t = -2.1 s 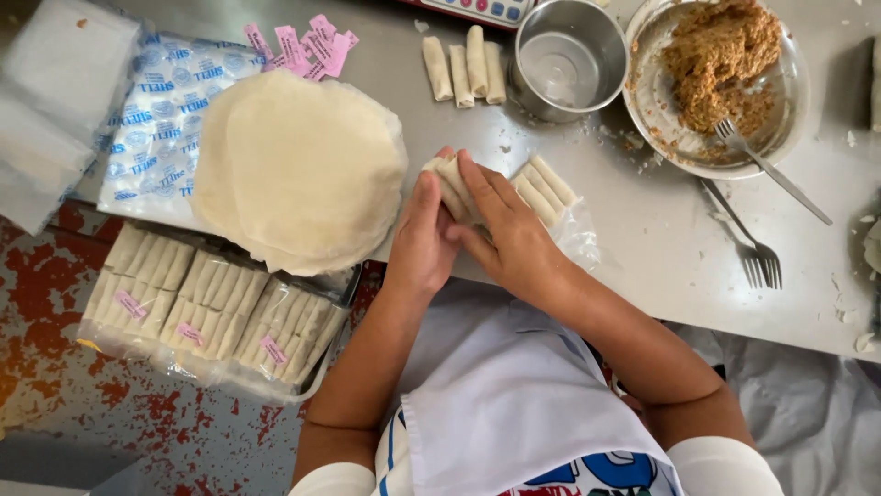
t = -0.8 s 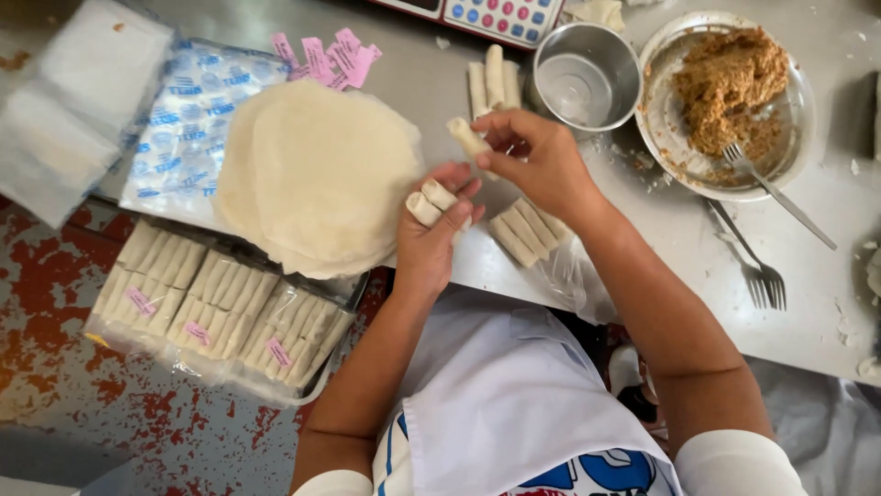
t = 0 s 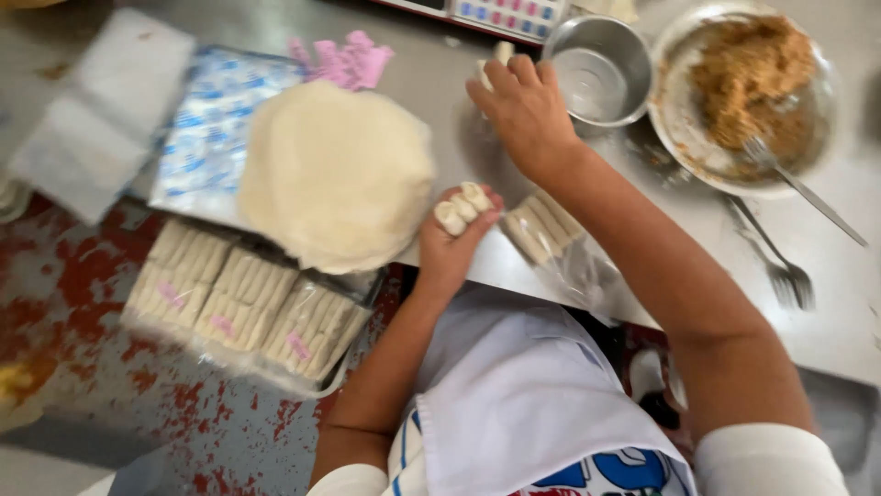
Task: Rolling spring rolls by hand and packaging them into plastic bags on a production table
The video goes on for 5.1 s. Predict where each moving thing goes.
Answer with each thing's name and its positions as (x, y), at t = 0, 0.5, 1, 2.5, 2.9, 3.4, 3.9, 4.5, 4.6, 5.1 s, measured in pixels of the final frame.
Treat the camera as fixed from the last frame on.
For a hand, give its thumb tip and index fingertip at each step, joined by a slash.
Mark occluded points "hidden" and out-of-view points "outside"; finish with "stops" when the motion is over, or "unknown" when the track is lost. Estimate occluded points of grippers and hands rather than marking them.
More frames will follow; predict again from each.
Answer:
bunch of spring rolls: (461, 209) (446, 194) (485, 196) (488, 213) (500, 215) (519, 211) (527, 214) (746, 259) (698, 308) (647, 358)
spring roll: (476, 197) (457, 184) (504, 181) (494, 204) (511, 206) (531, 208) hidden hidden hidden hidden
spring roll: (485, 74) (504, 143) (531, 169) (512, 205) (526, 204) (540, 201) hidden hidden hidden hidden
spring roll: (504, 54) (504, 54) (504, 54) (533, 188) (554, 189) (560, 193) hidden hidden hidden hidden
clear plastic bag of spring rolls: (555, 241) (555, 241) (555, 241) (555, 241) (555, 241) (555, 241) (555, 241) (618, 238) (590, 234) (580, 235)
left hand: (498, 216)/(485, 193) (487, 196)/(451, 223) (525, 195)/(510, 162) (517, 215)/(500, 193) (530, 219)/(514, 187) (544, 215)/(527, 176) (515, 222)/(479, 149) (629, 256)/(622, 229) (657, 322)/(651, 274) (647, 274)/(644, 278)
right hand: (491, 105)/(477, 92) (519, 134)/(502, 105) (525, 190)/(538, 149) (532, 206)/(537, 169) (540, 214)/(560, 170) (553, 217)/(562, 179) (526, 260)/(571, 173) (751, 302)/(801, 239) (713, 345)/(745, 286) (660, 389)/(675, 330)

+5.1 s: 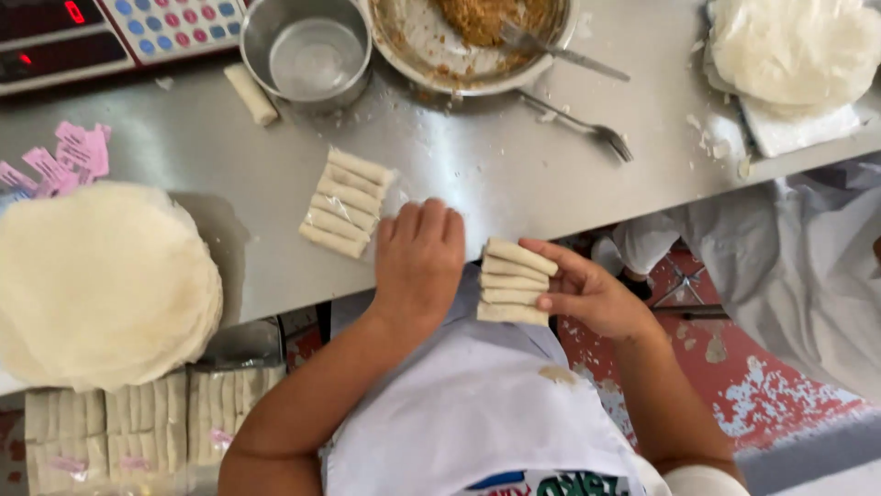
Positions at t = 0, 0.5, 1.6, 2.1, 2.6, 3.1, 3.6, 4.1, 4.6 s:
bunch of spring rolls: (516, 282) (528, 282) (472, 272) (461, 260) (425, 225) (427, 214) (409, 220) (410, 209) (396, 219)
clear plastic bag of spring rolls: (369, 211) (374, 214) (365, 222) (381, 206) (384, 205) (381, 201) (389, 207) (388, 203) (380, 205)
left hand: (445, 216)/(447, 220) (473, 223)/(484, 209) (431, 233)/(412, 218) (374, 212)/(348, 182) (345, 215)/(333, 177) stops
right hand: (539, 305)/(528, 243) (551, 303)/(543, 237) (516, 277)/(518, 218) (515, 255)/(510, 207) (475, 247)/(475, 180) (477, 240)/(471, 169) (450, 253)/(448, 179) (453, 237)/(455, 168) (440, 253)/(445, 180)

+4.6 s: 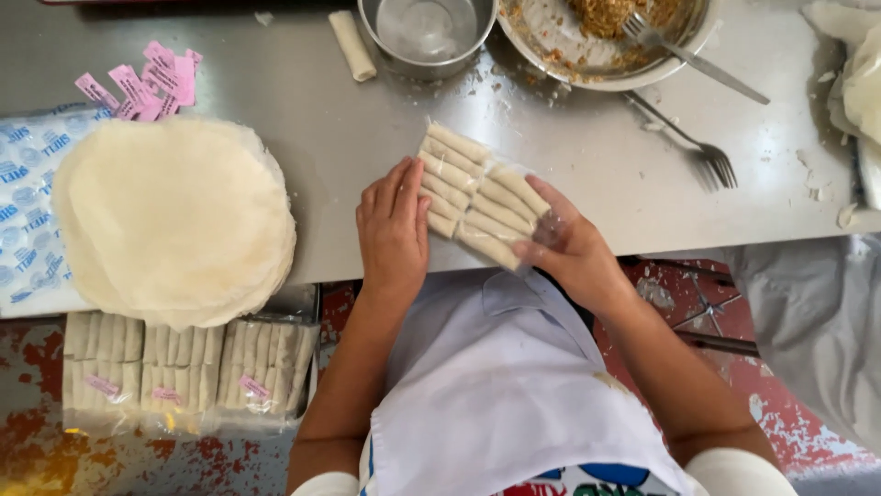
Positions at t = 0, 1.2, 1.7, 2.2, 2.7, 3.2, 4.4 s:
bunch of spring rolls: (501, 216) (486, 209) (487, 219) (471, 219) (471, 219) (471, 219) (482, 210)
spring roll: (352, 45) (352, 45) (352, 45) (332, 57) (405, 140) (505, 15) hidden
clear plastic bag of spring rolls: (476, 196) (452, 182) (442, 181) (445, 202) (445, 202) (443, 180) (449, 186)
left hand: (425, 198)/(420, 160) (487, 227)/(468, 171) (482, 198)/(483, 170) (322, 82)/(325, 86) (364, 138)/(395, 121) (529, 265)/(499, 200) (537, 236)/(545, 228)
right hand: (513, 251)/(530, 177) (502, 260)/(485, 178) (519, 259)/(497, 191) (568, 224)/(550, 201) (442, 130)/(424, 103) (528, 20)/outside (517, 187)/(528, 155)

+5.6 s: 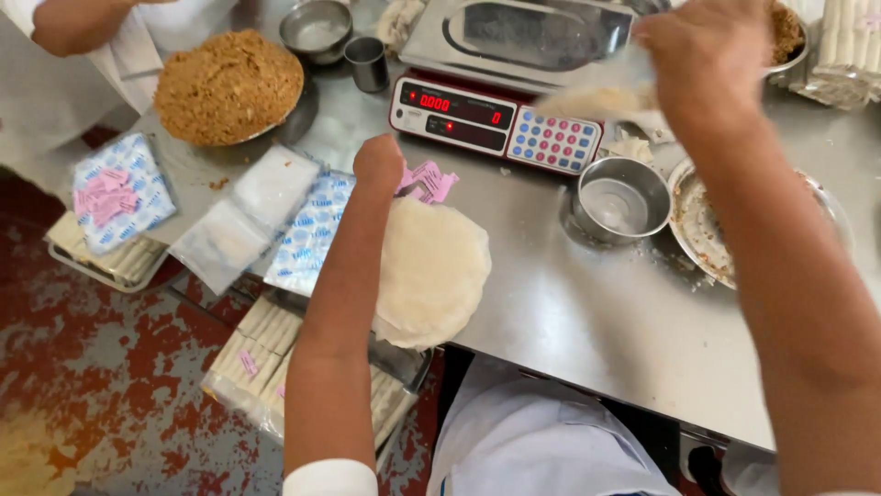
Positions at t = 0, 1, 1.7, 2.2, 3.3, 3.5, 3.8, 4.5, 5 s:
clear plastic bag of spring rolls: (599, 99) (535, 56) (557, 306) (570, 300) (563, 317) (550, 344) (439, 405) (367, 444) (367, 409)
pink paper label: hidden (352, 372) (508, 331) (615, 354) (591, 337) (537, 375) (426, 442) hidden hidden
left hand: (394, 164)/(393, 163) (347, 383)/(345, 370) (500, 340)/(492, 337) (593, 380)/(573, 361) (586, 444)/(569, 403) (515, 378)/(526, 374) (386, 431)/(411, 408) (332, 425)/(316, 420) (307, 444)/(286, 430)
right hand: (651, 13)/(633, 48) (573, 49)/(553, 49) (613, 338)/(594, 328) (641, 378)/(622, 357) (623, 364)/(616, 354) (552, 428)/(545, 427) (508, 465)/(494, 475) (513, 451)/(498, 452) (489, 431)/(475, 426)

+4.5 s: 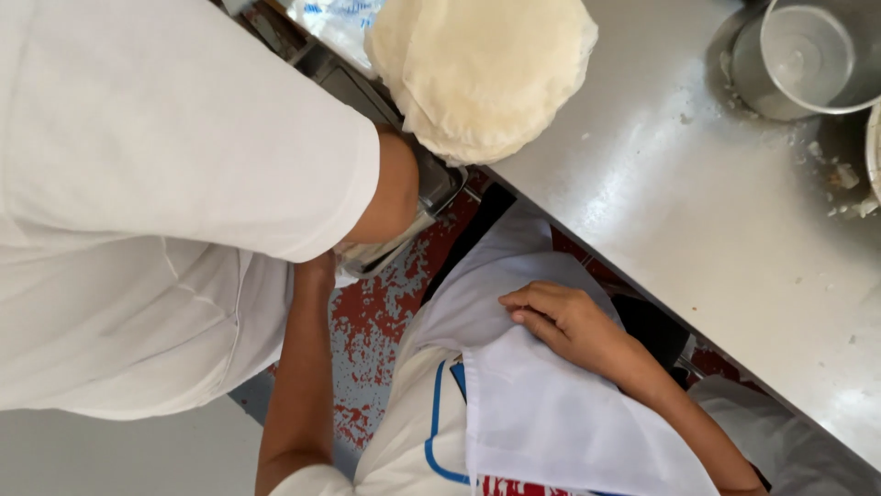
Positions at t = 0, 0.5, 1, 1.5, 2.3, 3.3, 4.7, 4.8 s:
clear plastic bag of spring rolls: (374, 252) (384, 222) (375, 216) (375, 218) (377, 217) (362, 189) (366, 196) (366, 196)
pink paper label: hidden hidden (350, 232) (348, 238) (352, 237) (343, 206) (346, 212) (346, 212)
thin round spring roll wrapper: hidden hidden (503, 62) (540, 78) (625, 173) (633, 170) (709, 241) (726, 234)
thin round spring roll wrapper: hidden hidden hidden hidden (533, 201) (533, 182) (550, 122) (539, 137)
left hand: (346, 223)/(332, 214) (320, 232)/(302, 212) (344, 224)/(308, 218) (315, 239)/(298, 240) (327, 206)/(340, 224) (285, 208)/(306, 212) (566, 51)/(582, 11) (682, 253)/(666, 243)
right hand: (516, 311)/(500, 306) (498, 284)/(485, 274) (488, 171)/(491, 140) (531, 135)/(542, 117) (692, 229)/(680, 224) (631, 262)/(647, 235) (784, 92)/(808, 72) (757, 52)/(769, 84)

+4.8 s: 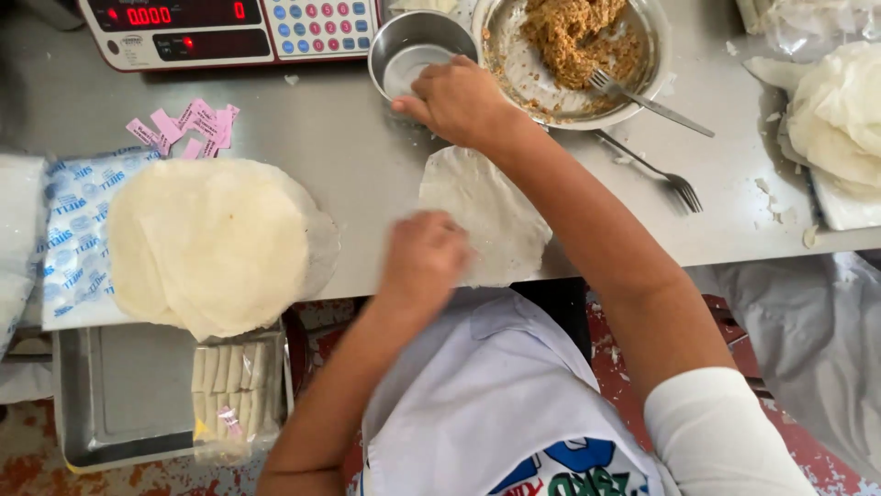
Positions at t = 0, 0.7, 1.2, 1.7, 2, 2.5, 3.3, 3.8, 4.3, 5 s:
thin round spring roll wrapper: (485, 214) (475, 234) (476, 236) (462, 228) (477, 239) (484, 236) (478, 233) (479, 226) (472, 216) (472, 208)
metal fork: (651, 105) (651, 105) (651, 105) (652, 106) (656, 68) (640, 111) (545, 259) (634, 105) (630, 112) (630, 112)
dollop of orange filling: hidden hidden hidden hidden hidden (571, 107) (471, 273) (480, 263) hidden hidden
left hand: (469, 250)/(451, 254) (480, 278)/(443, 233) (481, 270)/(443, 229) (562, 280)/(554, 202) (557, 356)/(575, 289) (464, 294)/(470, 257) (487, 290)/(438, 238) (481, 275)/(472, 272) (477, 262)/(477, 238) (479, 247)/(483, 237)
right hand: (395, 104)/(429, 106) (438, 250)/(418, 203) (500, 238)/(512, 188) (670, 128)/(641, 100) (631, 77)/(641, 66) (638, 110)/(624, 101) (559, 264)/(535, 264) (644, 116)/(632, 105) (480, 264)/(481, 245) (508, 252)/(503, 244)

